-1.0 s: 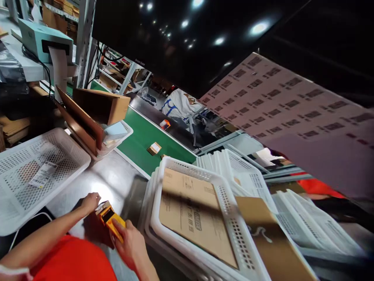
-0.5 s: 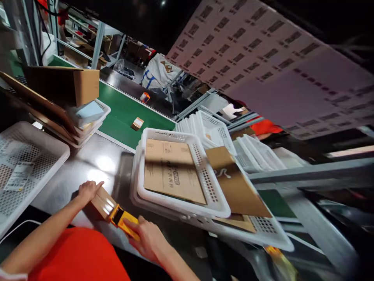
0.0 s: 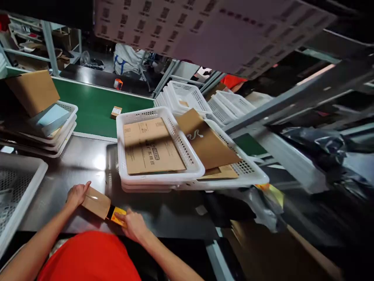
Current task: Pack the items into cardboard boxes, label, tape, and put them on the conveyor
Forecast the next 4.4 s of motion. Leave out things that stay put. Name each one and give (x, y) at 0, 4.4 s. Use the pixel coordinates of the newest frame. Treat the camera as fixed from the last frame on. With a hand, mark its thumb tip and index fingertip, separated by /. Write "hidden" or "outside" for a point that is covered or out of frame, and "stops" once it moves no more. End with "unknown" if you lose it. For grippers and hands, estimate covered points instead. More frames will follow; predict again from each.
yellow tape dispenser: (119, 216) (148, 229)
small cardboard box: (96, 203) (85, 199)
left hand: (89, 183)/(85, 193) (78, 211)/(72, 217)
right hand: (122, 225)/(115, 213) (90, 235)/(87, 240)

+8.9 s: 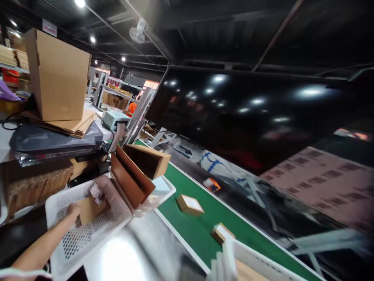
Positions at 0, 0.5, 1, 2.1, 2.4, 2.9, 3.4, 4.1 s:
small folding cardboard box: hidden (86, 209) outside outside outside outside outside hidden
right hand: (108, 258)/(110, 253) (122, 239)/(124, 224) outside outside outside outside outside outside

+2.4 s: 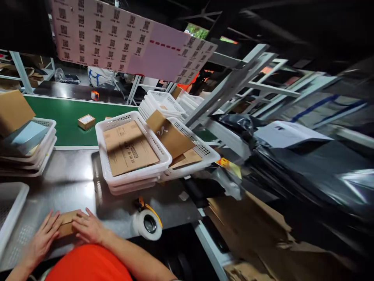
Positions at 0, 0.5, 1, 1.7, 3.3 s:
yellow tape dispenser: (148, 221) (131, 223) (57, 230) (58, 227) (57, 226)
small folding cardboard box: (68, 223) (72, 224) (67, 231) hidden (60, 230)
left hand: (55, 229)/(63, 218) (60, 233)/(67, 216) (62, 232)/(68, 216) unknown
right hand: (76, 233)/(73, 224) (143, 223)/(139, 218) (88, 224)/(72, 217) (85, 222)/(67, 220) (67, 230)/(64, 223)

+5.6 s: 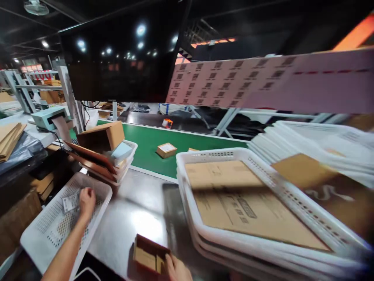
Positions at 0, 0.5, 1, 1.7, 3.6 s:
yellow tape dispenser: hidden outside outside outside (145, 266)
small folding cardboard box: (151, 256) (146, 251) (148, 253) (137, 248) (134, 273)
small dark item in clear bag: hidden (86, 187) (105, 209) (139, 249) hidden
left hand: (97, 196)/(96, 193) (88, 196)/(90, 197) unknown
right hand: (164, 252)/(159, 256) (161, 255)/(159, 254) (160, 254)/(158, 255) (143, 273)/(141, 259) outside/(146, 264)

